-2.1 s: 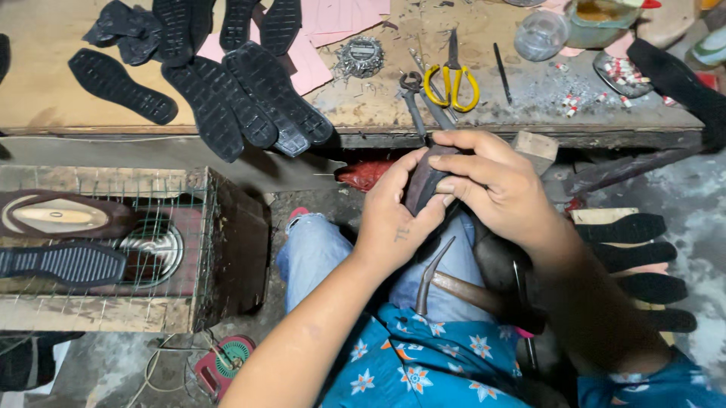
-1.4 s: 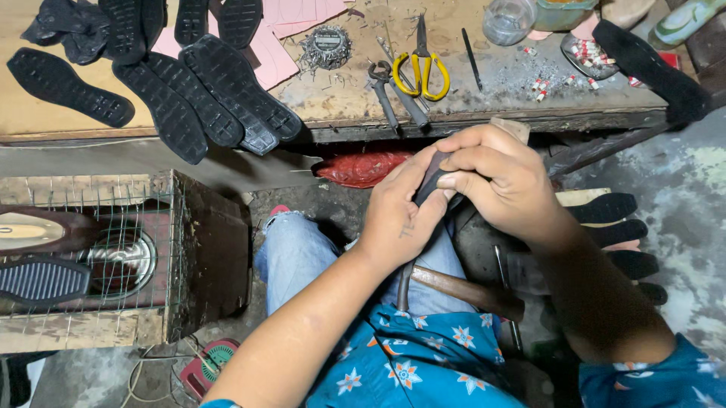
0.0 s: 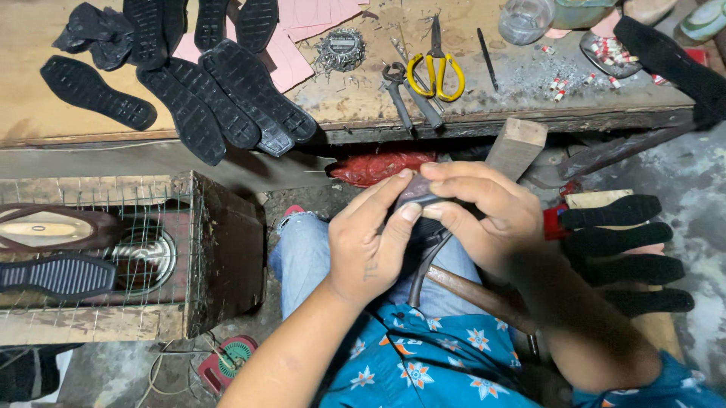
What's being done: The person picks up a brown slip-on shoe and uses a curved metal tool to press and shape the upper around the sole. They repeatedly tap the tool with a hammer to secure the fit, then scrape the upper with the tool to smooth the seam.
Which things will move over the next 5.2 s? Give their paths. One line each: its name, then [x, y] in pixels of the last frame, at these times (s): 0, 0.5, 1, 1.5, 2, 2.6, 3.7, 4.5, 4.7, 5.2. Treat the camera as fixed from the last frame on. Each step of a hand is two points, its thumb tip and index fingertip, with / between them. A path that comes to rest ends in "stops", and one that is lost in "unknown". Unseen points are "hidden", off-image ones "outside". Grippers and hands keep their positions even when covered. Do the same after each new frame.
brown strapped shoe with black sole: [417, 204] [365, 226] [356, 245] [369, 246] [375, 234] [382, 243] [380, 243] [376, 257] stops
left hand: [413, 208]/[406, 176] [356, 237]/[348, 200] [333, 254]/[329, 217] [343, 250]/[332, 226] [347, 252]/[340, 213] [365, 284]/[347, 246] [341, 266]/[334, 249] [338, 306]/[330, 291] [326, 296]/[321, 284] [332, 294]/[324, 286]
right hand: [434, 207]/[440, 185] [377, 228]/[377, 212] [361, 251]/[362, 222] [354, 247]/[360, 234] [361, 251]/[355, 232] [364, 273]/[372, 255] [350, 268]/[354, 258] [349, 299]/[344, 268] [358, 297]/[344, 264] [351, 290]/[354, 275]

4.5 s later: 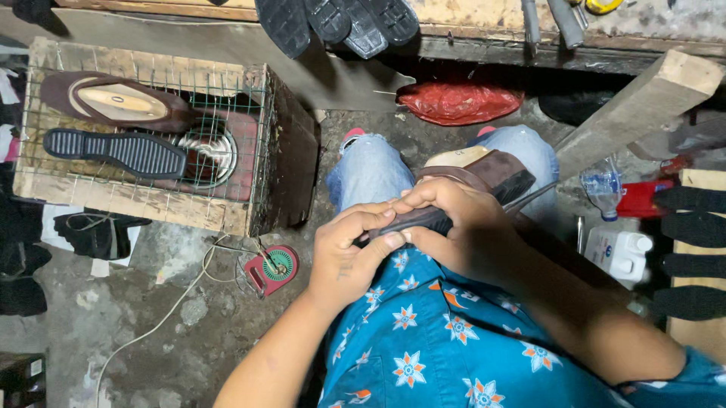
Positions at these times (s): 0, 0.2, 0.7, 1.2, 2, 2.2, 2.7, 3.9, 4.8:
brown strapped shoe with black sole: [451, 197] [443, 196] [450, 197] [411, 199] [427, 201] [425, 199] [424, 202] [414, 204] [407, 197]
left hand: [399, 239]/[393, 222] [386, 226]/[382, 214] [394, 225]/[387, 216] [361, 197]/[360, 184] [377, 202]/[358, 201] [378, 201]/[357, 202] [374, 205]/[355, 202] [366, 200]/[348, 198] [374, 196]/[363, 194]
right hand: [411, 234]/[413, 201] [421, 235]/[414, 198] [414, 226]/[423, 212] [385, 212]/[394, 175] [394, 208]/[399, 188] [405, 214]/[408, 182] [406, 210]/[417, 200] [445, 214]/[443, 183] [443, 208]/[447, 169]

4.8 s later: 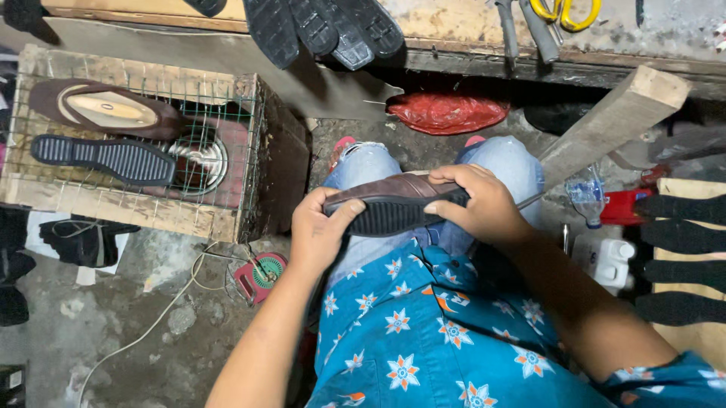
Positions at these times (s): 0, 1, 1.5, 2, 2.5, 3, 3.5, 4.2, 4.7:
brown strapped shoe with black sole: [395, 204] [416, 206] [346, 159] [341, 160] [342, 154] [346, 161] [363, 199] [421, 179] [404, 176]
cobbler's hammer with curved metal head: [528, 203] [505, 228] [537, 228] [434, 226] [440, 230] [446, 213] [448, 241] [555, 196] [516, 162]
left hand: [362, 203]/[351, 201] [396, 224]/[418, 198] [346, 154]/[364, 155] [345, 163]/[354, 153] [358, 179]/[343, 154] [361, 192]/[341, 155] [270, 145]/[298, 140] [337, 126]/[356, 152] [330, 130]/[354, 143]
right hand: [429, 215]/[434, 177] [494, 263]/[514, 224] [511, 247]/[530, 222] [390, 237]/[406, 236] [402, 246]/[413, 244] [400, 233]/[409, 220] [438, 265]/[457, 225] [508, 217]/[503, 211] [471, 196]/[479, 185]

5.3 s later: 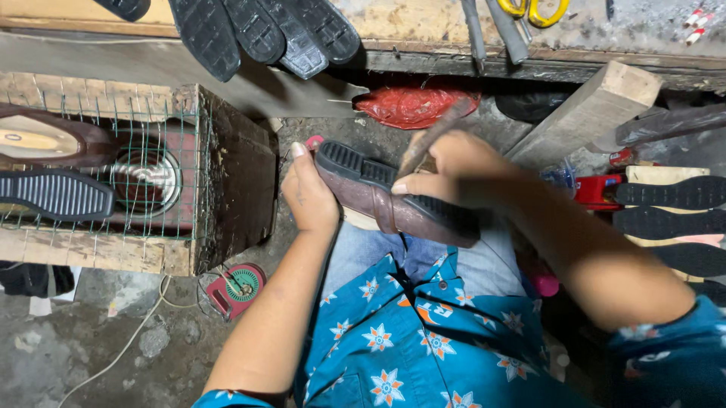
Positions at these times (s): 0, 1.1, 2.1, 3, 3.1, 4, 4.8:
brown strapped shoe with black sole: [388, 197] [372, 231] [372, 245] [380, 243] [381, 242] [376, 250] [341, 249]
cobbler's hammer with curved metal head: [433, 138] [438, 194] [449, 211] [445, 179] [443, 190] [426, 180] [464, 255]
left hand: [295, 147]/[324, 156] [317, 148]/[348, 166] [324, 169]/[328, 198] [345, 160]/[347, 186] [344, 161]/[346, 187] [355, 204]/[354, 194] [375, 286]/[339, 237]
right hand: [398, 192]/[406, 179] [397, 225]/[409, 212] [407, 239]/[416, 230] [399, 203]/[414, 195] [400, 207]/[412, 201] [391, 194]/[398, 193] [409, 270]/[438, 259]

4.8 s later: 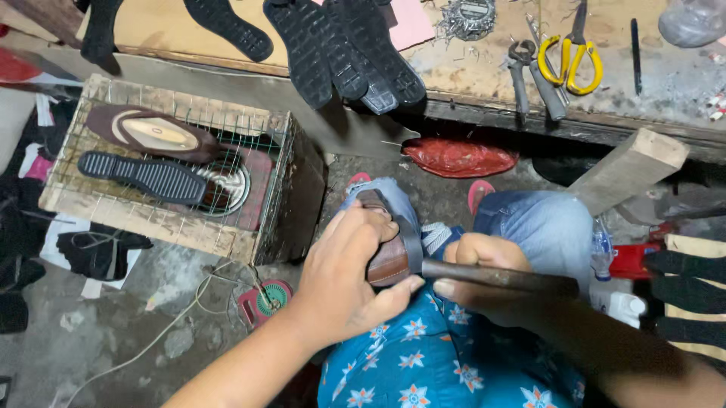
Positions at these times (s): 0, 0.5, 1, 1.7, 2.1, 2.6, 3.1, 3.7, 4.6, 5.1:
brown strapped shoe with black sole: [389, 240] [374, 247] [393, 193] [398, 190] [396, 192] [386, 195] [388, 197] [381, 197] [402, 204] [404, 205]
cobbler's hammer with curved metal head: [495, 278] [476, 314] [481, 256] [472, 268] [475, 263] [478, 250] [489, 257] [457, 255] [462, 264] [472, 264]
left hand: [412, 280]/[390, 227] [350, 234]/[368, 241] [378, 196]/[372, 194] [383, 202]/[364, 192] [381, 202]/[369, 190] [382, 202]/[357, 197] [398, 221]/[365, 206] [385, 235]/[369, 210] [361, 191]/[393, 191] [364, 188]/[380, 201]
right hand: [440, 286]/[469, 280] [426, 337]/[456, 321] [442, 270]/[465, 264] [426, 281]/[449, 274] [430, 270]/[454, 267] [428, 260]/[455, 259] [443, 263]/[464, 264] [428, 273]/[441, 244] [416, 276]/[440, 272] [422, 265]/[448, 265]

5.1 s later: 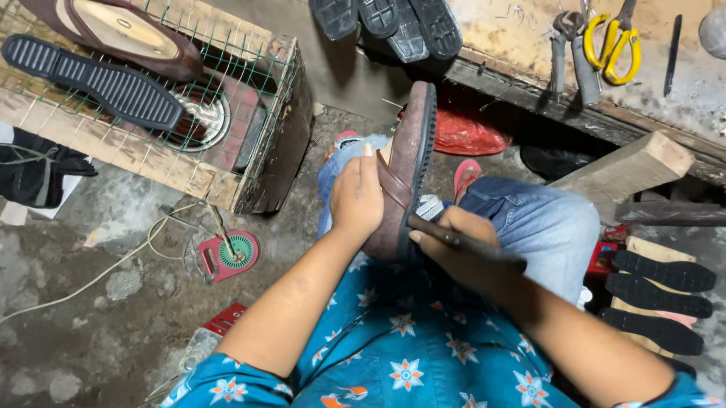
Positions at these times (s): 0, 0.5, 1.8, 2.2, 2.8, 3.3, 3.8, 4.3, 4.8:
brown strapped shoe with black sole: [403, 172] [405, 166] [383, 216] [382, 211] [378, 212] [384, 222] [392, 219] stops
cobbler's hammer with curved metal head: [465, 243] [467, 226] [472, 218] [466, 216] [445, 196] [462, 240] [463, 236] [472, 198] [466, 225]
left hand: [366, 147]/[376, 165] [365, 153]/[374, 173] [360, 125]/[368, 138] [346, 124]/[362, 141] [333, 131]/[355, 136] [348, 143]/[385, 161] [378, 136]/[400, 151] [388, 136]/[401, 156] [369, 130]/[387, 144]
right hand: [414, 237]/[441, 240] [413, 229]/[435, 229] [433, 237]/[440, 230] [420, 236]/[429, 232] [411, 208]/[416, 209] [416, 246]/[430, 241] [418, 235]/[436, 231] [422, 216]/[444, 214] [425, 227]/[436, 226]

